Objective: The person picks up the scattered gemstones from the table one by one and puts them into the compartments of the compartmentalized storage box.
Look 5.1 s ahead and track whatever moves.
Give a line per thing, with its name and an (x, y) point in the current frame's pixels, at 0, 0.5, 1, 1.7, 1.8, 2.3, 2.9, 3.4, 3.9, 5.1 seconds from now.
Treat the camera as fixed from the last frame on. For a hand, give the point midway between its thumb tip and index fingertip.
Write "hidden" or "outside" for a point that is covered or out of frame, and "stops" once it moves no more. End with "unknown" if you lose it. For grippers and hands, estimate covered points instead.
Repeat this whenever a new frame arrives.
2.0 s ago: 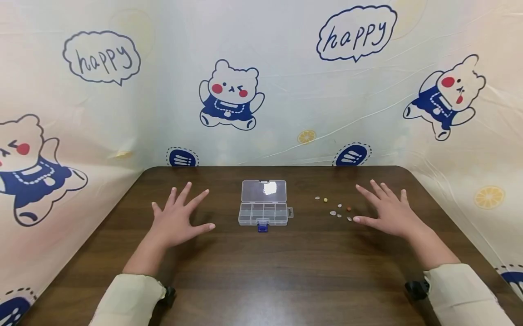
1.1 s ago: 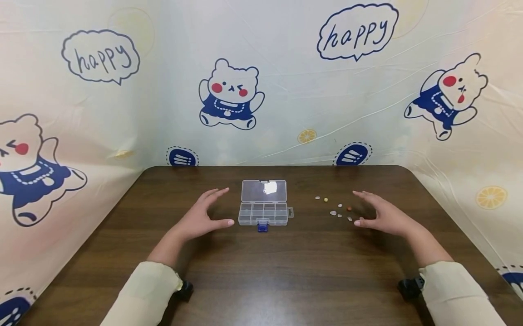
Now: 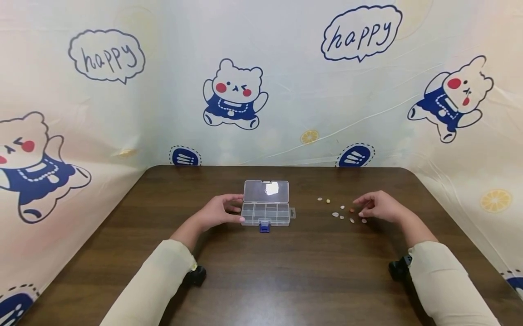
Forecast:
orange gemstone: (351, 210) (351, 210) (352, 210) (346, 206) (344, 205) (332, 200) (312, 198) (295, 194) (282, 191) (263, 193)
right hand: (350, 211) (346, 212) (344, 212) (340, 208) (338, 207) (326, 202) (305, 200) (288, 196) (275, 193) (255, 195)

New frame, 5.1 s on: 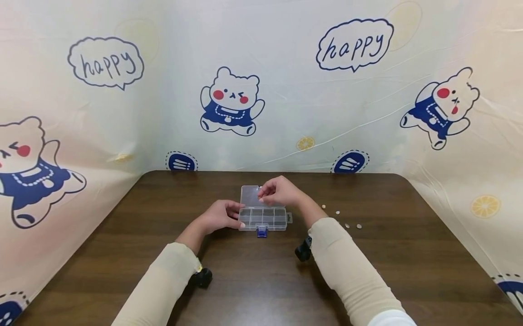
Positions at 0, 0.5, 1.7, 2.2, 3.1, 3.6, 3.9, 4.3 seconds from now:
orange gemstone: (259, 198) (251, 203) (248, 210) stops
right hand: (252, 201) (244, 204) (241, 211) (246, 206) (265, 204) (277, 207) (285, 208) (295, 207)

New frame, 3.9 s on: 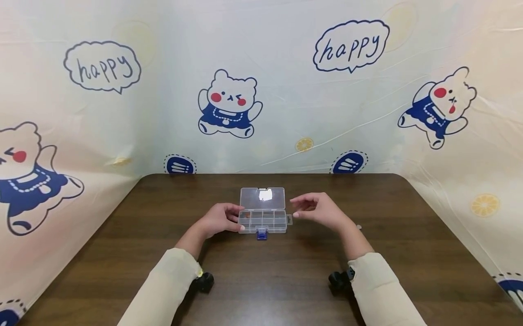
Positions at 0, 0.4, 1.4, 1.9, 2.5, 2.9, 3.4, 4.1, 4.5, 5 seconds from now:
right hand: (285, 210) (295, 209) (325, 210) (338, 212) (351, 214) (353, 219) (351, 226) (350, 229) (350, 229) (346, 224)

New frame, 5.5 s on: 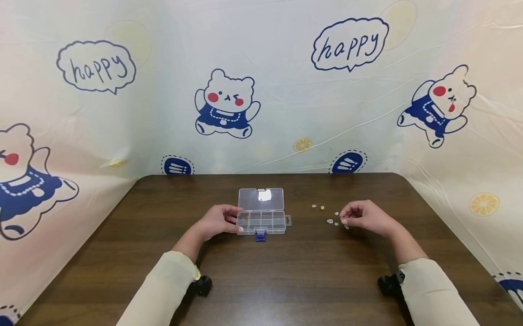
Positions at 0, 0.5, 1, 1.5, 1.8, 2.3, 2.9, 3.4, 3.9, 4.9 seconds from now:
pale pinkish-white gemstone: (343, 220) (325, 216) (315, 213) (304, 210) (296, 211) (288, 213) (278, 214) (268, 213) (259, 212) (246, 218)
right hand: (335, 221) (318, 218) (306, 214) (295, 212) (289, 213) (281, 215) (269, 216) (259, 215) (250, 214) (237, 220)

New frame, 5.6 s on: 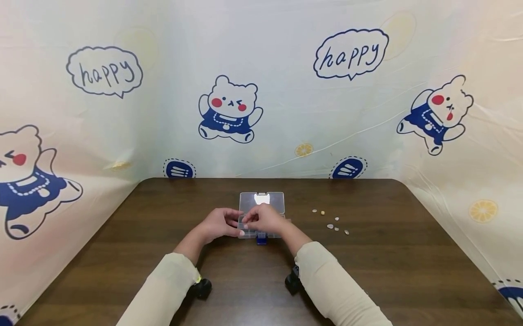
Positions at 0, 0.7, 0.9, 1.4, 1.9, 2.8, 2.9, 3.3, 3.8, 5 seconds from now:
right hand: (236, 227) (242, 223) (247, 220) (259, 219) (267, 221) (289, 219) (293, 220) (304, 220) (317, 219) (338, 222)

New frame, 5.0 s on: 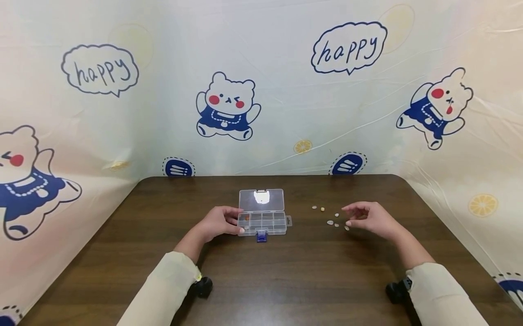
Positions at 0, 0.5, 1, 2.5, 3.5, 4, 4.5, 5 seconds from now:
pale green gemstone: (346, 228) (346, 228) (346, 228) (324, 209) (300, 204) (287, 205) (279, 205) (274, 205)
right hand: (338, 218) (338, 228) (339, 231) (317, 210) (293, 206) (280, 207) (271, 207) (267, 206)

